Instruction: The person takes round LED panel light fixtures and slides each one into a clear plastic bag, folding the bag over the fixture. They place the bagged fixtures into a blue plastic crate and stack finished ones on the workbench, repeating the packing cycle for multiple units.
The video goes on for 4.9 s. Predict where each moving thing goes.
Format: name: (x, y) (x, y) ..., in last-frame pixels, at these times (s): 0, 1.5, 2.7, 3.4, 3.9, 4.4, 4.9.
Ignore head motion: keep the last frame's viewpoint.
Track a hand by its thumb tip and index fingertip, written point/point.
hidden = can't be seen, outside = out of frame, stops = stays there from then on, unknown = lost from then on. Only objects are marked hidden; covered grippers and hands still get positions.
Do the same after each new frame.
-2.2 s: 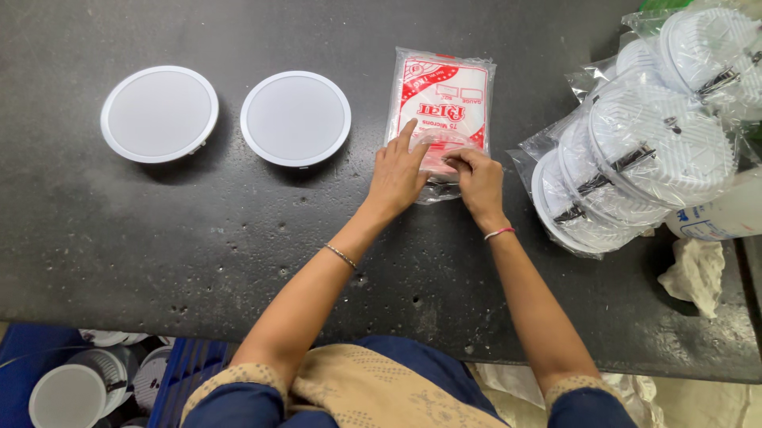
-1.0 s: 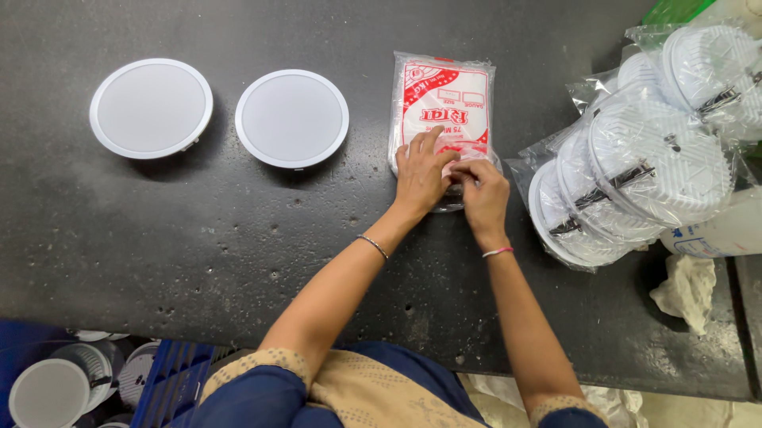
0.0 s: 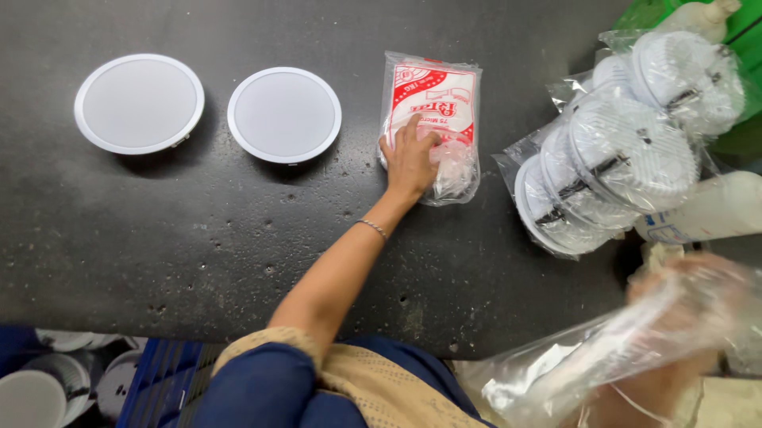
round white LED panel light: (285, 114) (285, 114) (285, 114) (285, 114) (290, 95) (386, 257) (332, 265)
clear plastic bag: (595, 351) (183, 247) (64, 224) (158, 251) (186, 250) (207, 242) (203, 253)
left hand: (435, 164)/(438, 143) (90, 194)/(96, 191) outside (206, 298)/(204, 280) (244, 277)/(249, 263) (287, 245)/(293, 213) (301, 272)/(301, 223)
right hand: (644, 262)/(639, 250) (235, 172)/(229, 167) (183, 163)/(68, 113) (298, 183)/(288, 171) (325, 112)/(321, 102) (447, 230)/(434, 230) (389, 250)/(376, 248)

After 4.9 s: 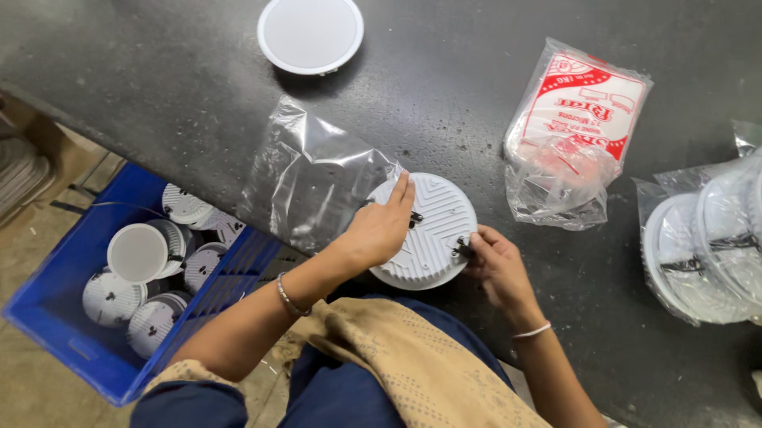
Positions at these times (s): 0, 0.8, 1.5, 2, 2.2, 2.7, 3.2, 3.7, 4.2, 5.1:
round white LED panel light: (419, 229) (405, 221) (397, 196) (360, 181) (335, 199) (351, 207) (372, 208) (409, 186) (405, 177) (409, 250)
clear plastic bag: (316, 176) (336, 153) (327, 160) (324, 196) (318, 210) (335, 215) (366, 211) (409, 188) (411, 181) (416, 231)
left hand: (390, 225)/(405, 180) (405, 217)/(426, 180) (333, 219)/(341, 228) (395, 243)/(401, 257) (404, 264)/(407, 284) (421, 165)/(422, 167) (468, 190)/(469, 188) (480, 256)/(505, 223) (419, 227)/(432, 225) (370, 176)/(384, 169)
right hand: (477, 236)/(464, 231) (462, 233)/(452, 226) (459, 206)/(448, 201) (423, 183)/(414, 183) (397, 190)/(386, 189) (418, 206)/(409, 202) (443, 226)/(437, 221) (456, 223)/(459, 202) (454, 203)/(449, 188) (451, 217)/(431, 198)

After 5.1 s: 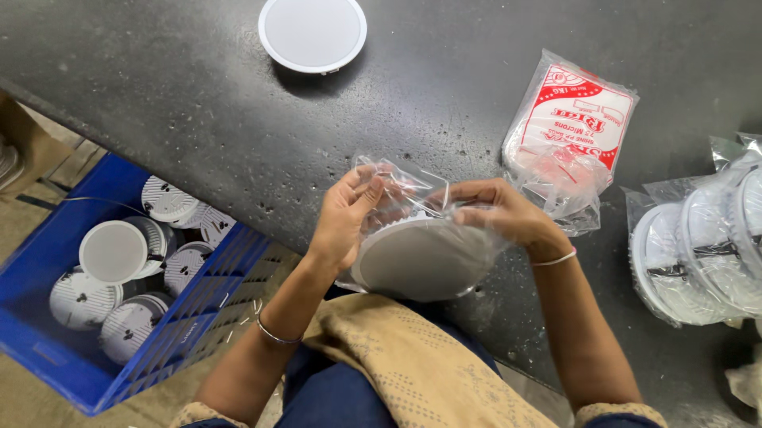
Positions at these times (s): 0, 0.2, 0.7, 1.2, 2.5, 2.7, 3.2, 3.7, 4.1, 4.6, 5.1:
red and white packet of plastic bags: (570, 133) (570, 133) (570, 133) (570, 133) (570, 133) (570, 133) (570, 133) (570, 133) (570, 133) (568, 139) (502, 119)
round white LED panel light: (420, 253) (420, 254) (420, 255) (428, 257) (445, 270) (442, 273) (435, 271) (432, 274) (545, 323) (578, 321) (549, 209)
clear plastic bag: (420, 234) (421, 235) (422, 242) (435, 250) (447, 266) (444, 270) (437, 267) (435, 272) (542, 318) (568, 320) (546, 208)
left hand: (376, 178)/(389, 171) (381, 174)/(394, 179) (393, 173)/(398, 176) (485, 280)/(444, 202) (430, 239)/(437, 216) (491, 258)/(460, 210) (443, 224)/(435, 212) (433, 219)/(453, 205) (437, 202)/(452, 174) (526, 213)/(535, 201) (427, 116)/(444, 82)
right hand: (455, 221)/(434, 201) (448, 229)/(430, 211) (445, 219)/(437, 211) (453, 208)/(443, 214) (448, 213)/(443, 226) (449, 216)/(440, 219) (449, 216)/(441, 229) (447, 258)/(459, 232) (607, 357)/(608, 353) (638, 352)/(631, 351) (588, 241)/(583, 233)

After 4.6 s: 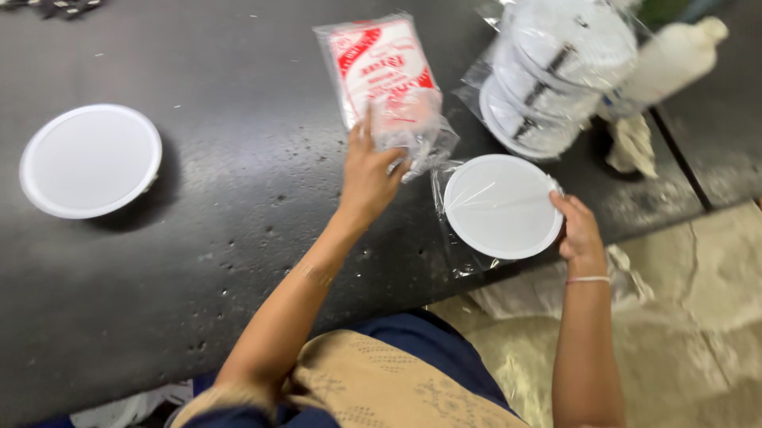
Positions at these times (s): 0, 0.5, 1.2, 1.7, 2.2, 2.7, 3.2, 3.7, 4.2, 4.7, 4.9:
red and white packet of plastic bags: (386, 89) (329, 110) (318, 141) (310, 143) stops
round white LED panel light: (504, 206) (419, 147) (411, 47) stops
clear plastic bag: (498, 210) (417, 147) (410, 47) stops
clear plastic bag: hidden hidden (388, 197) (458, 220) (342, 230) (200, 277) (138, 330) (101, 318) (113, 336) outside outside
left hand: (405, 166)/(403, 153) (267, 154)/(256, 119) (340, 219)/(346, 167) (416, 237)/(370, 175) (396, 262)/(288, 217) (110, 272)/(91, 254) outside outside outside outside outside
right hand: (553, 193)/(549, 195) (463, 147)/(456, 143) (404, 188)/(412, 176) (509, 134)/(518, 147) (277, 163)/(295, 160) (155, 253)/(115, 249) (101, 242)/(88, 219) (79, 197)/(93, 208) (72, 206)/(98, 219) unknown

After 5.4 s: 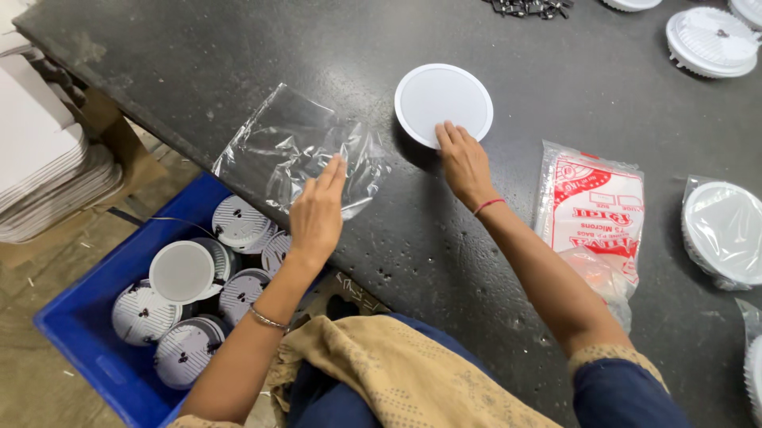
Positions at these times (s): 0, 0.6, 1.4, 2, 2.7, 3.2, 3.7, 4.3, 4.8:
round white LED panel light: (443, 106) (455, 208) (420, 247) (414, 253) (464, 227) (433, 184) (428, 177) (448, 283) (438, 281)
clear plastic bag: (304, 155) (313, 175) (339, 224) (323, 225) (449, 202) (430, 198) (426, 184) (454, 261) (438, 267)
left hand: (327, 196)/(339, 163) (359, 204)/(375, 163) (409, 285)/(434, 227) (425, 195)/(421, 194) (439, 256)/(401, 213) (404, 275)/(388, 244) (425, 218)/(432, 213) (417, 206)/(427, 224) (417, 219)/(424, 229)
right hand: (447, 152)/(441, 124) (520, 204)/(508, 201) (473, 244)/(460, 239) (470, 258)/(457, 246) (501, 268)/(495, 254) (463, 222)/(461, 210) (460, 215)/(453, 201) (514, 236)/(499, 223) (466, 257)/(450, 240)

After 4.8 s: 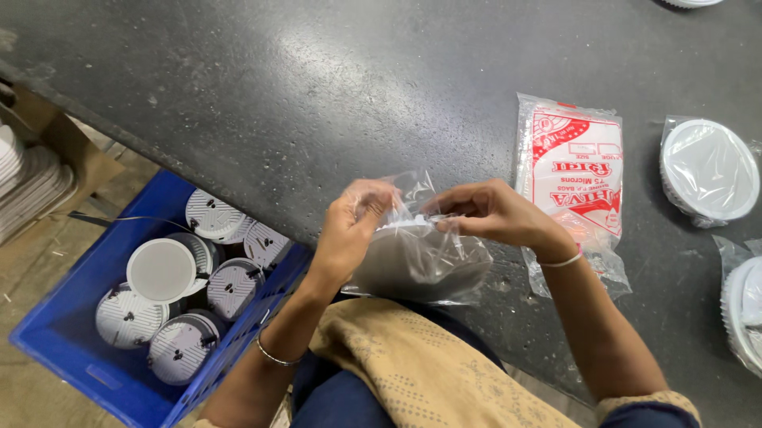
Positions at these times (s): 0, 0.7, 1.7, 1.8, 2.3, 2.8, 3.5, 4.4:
round white LED panel light: (417, 256) (427, 264) (454, 274) (458, 280) (718, 119) (721, 169) (728, 181) (749, 189)
clear plastic bag: (417, 240) (429, 252) (457, 270) (462, 276) (712, 113) (729, 169) (735, 179) (751, 191)
left hand: (389, 193)/(399, 202) (442, 253)/(411, 212) (401, 232)/(426, 218) (415, 234)/(427, 208) (387, 221)/(377, 182) (400, 271)/(391, 238) (394, 293)/(389, 267) (522, 326)/(539, 318)
right hand: (444, 227)/(427, 211) (435, 204)/(425, 205) (434, 237)/(437, 222) (440, 252)/(445, 232) (677, 182)/(724, 181) (652, 182)/(674, 173) (641, 157)/(665, 128) (553, 228)/(558, 216)

